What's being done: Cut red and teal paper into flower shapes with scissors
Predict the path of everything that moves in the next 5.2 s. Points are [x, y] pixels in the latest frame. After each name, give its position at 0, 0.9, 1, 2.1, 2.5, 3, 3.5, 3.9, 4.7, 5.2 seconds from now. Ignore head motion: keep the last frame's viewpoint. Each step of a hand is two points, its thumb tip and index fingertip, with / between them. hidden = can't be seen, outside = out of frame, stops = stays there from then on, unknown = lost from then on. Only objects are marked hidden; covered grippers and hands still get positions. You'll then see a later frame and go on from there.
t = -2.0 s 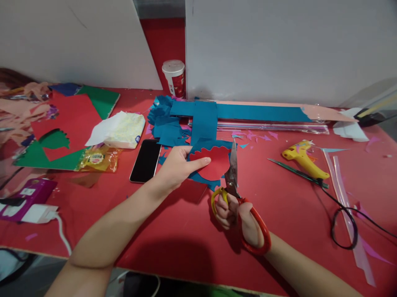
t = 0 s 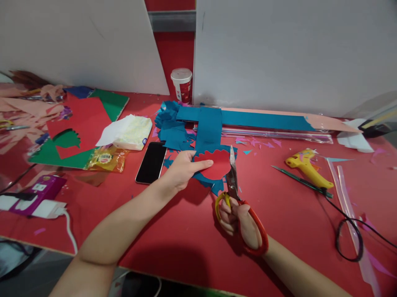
scissors with red and yellow handles: [234, 193] [249, 152] [243, 152] [231, 156] [235, 153] [233, 169] [234, 178] [234, 179] [230, 176] [228, 176]
red flower cutout stacked on teal paper: [213, 166] [206, 157] [205, 157] [206, 172] [200, 164] [193, 151] [194, 152] [199, 161] [204, 166] [205, 167]
left hand: [217, 162]/[214, 157] [211, 153]/[207, 152] [211, 153]/[207, 152] [211, 161]/[208, 163] [205, 153]/[199, 153] [195, 139]/[189, 144] [196, 140]/[192, 144] [203, 146]/[197, 148] [210, 152]/[205, 153] [211, 155]/[206, 157]
right hand: [246, 204]/[228, 216] [240, 154]/[225, 160] [234, 153]/[223, 161] [213, 164]/[218, 173] [222, 158]/[220, 167] [236, 174]/[226, 180] [238, 188]/[224, 186] [240, 189]/[223, 190] [246, 186]/[221, 193] [252, 188]/[225, 198]

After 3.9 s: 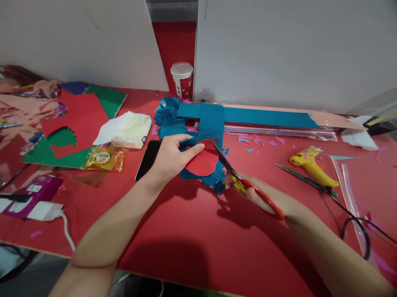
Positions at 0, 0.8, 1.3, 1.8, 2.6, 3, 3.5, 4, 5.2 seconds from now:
scissors with red and yellow handles: [239, 179] [235, 176] [232, 176] [231, 177] [231, 177] [233, 177] [233, 177] [230, 176] [232, 156]
red flower cutout stacked on teal paper: [202, 160] [208, 165] [208, 166] [207, 166] [208, 167] [210, 167] [212, 166] [210, 164] [210, 168]
left hand: [207, 145]/[200, 146] [214, 151]/[208, 152] [215, 154]/[210, 157] [215, 156]/[212, 156] [217, 154]/[213, 154] [219, 154]/[214, 153] [219, 154]/[215, 154] [216, 151]/[212, 152] [211, 155]/[207, 157]
right hand: [246, 189]/[227, 190] [253, 187]/[225, 194] [259, 189]/[229, 199] [254, 188]/[232, 200] [254, 191]/[227, 197] [253, 191]/[227, 196] [255, 191]/[227, 196] [249, 189]/[225, 196] [214, 166]/[220, 166]

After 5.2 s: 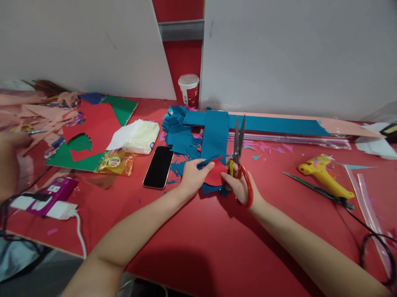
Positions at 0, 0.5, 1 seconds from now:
scissors with red and yellow handles: [238, 163] [240, 161] [250, 177]
red flower cutout stacked on teal paper: [215, 174] [219, 180] [210, 165]
left hand: [216, 161]/[212, 163] [220, 166]/[215, 169] [209, 152]/[204, 152]
right hand: [219, 172]/[225, 172] [227, 174]/[230, 174] [249, 179]/[254, 196]

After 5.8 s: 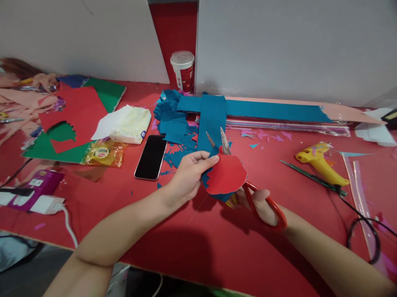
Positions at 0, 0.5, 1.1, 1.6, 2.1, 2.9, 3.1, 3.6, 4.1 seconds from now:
scissors with red and yellow handles: [239, 178] [239, 181] [237, 183] [237, 184] [235, 184] [237, 183] [237, 181] [265, 160] [253, 170]
red flower cutout stacked on teal paper: [225, 175] [226, 175] [227, 175] [228, 176] [228, 175] [225, 174] [224, 173] [227, 186] [221, 174]
left hand: [223, 157]/[211, 166] [222, 159]/[211, 168] [223, 158]/[211, 168] [222, 159]/[210, 169] [222, 159]/[210, 169] [220, 157]/[210, 165] [220, 157]/[212, 165] [230, 169]/[220, 172] [220, 159]/[215, 163]
right hand: [259, 191]/[234, 203] [259, 194]/[235, 205] [253, 194]/[229, 208] [256, 194]/[228, 207] [254, 191]/[228, 205] [246, 187]/[233, 204] [244, 182]/[235, 200] [267, 172]/[236, 173] [230, 176]/[234, 179]

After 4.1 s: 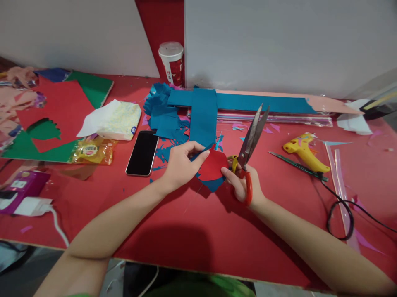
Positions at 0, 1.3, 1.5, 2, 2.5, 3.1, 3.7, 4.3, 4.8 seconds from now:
scissors with red and yellow handles: [243, 161] [232, 169] [233, 170] [230, 181] stops
red flower cutout stacked on teal paper: [212, 167] [195, 141] [191, 136] [198, 145] [202, 147] stops
left hand: [210, 152]/[205, 156] [195, 137]/[189, 139] [190, 131]/[186, 134] [194, 138]/[182, 149] [200, 141]/[194, 148] [202, 141]/[197, 146] [204, 143]/[201, 145] [202, 143]/[200, 144] [201, 142]/[196, 148]
right hand: [221, 168]/[225, 171] [237, 181]/[213, 177] [244, 193]/[217, 181] [244, 198]/[220, 196] [244, 196]/[225, 202] [246, 197]/[226, 200] [242, 194]/[225, 200] [242, 192]/[228, 201] [241, 191]/[229, 202]

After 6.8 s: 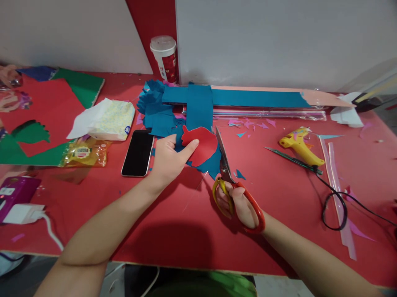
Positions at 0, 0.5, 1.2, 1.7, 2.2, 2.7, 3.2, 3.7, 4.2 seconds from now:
scissors with red and yellow handles: [229, 179] [229, 179] [238, 171] [246, 169] [251, 165] [237, 173] [231, 170] [228, 176] [231, 179]
red flower cutout stacked on teal paper: [200, 147] [201, 147] [203, 151] [218, 174] [217, 175] [209, 186] [194, 143] [191, 136] [202, 148]
left hand: [200, 140]/[195, 145] [199, 140]/[196, 143] [203, 145]/[200, 146] [218, 165]/[199, 173] [216, 168]/[209, 171] [210, 177]/[207, 184] [193, 137]/[190, 135] [185, 130]/[182, 131] [195, 140]/[194, 139]
right hand: [235, 187]/[227, 203] [236, 187]/[228, 203] [232, 177]/[228, 192] [220, 176]/[226, 184] [227, 171]/[230, 174] [217, 179]/[229, 189] [230, 183]/[216, 185] [242, 195]/[212, 185] [245, 196]/[225, 201]

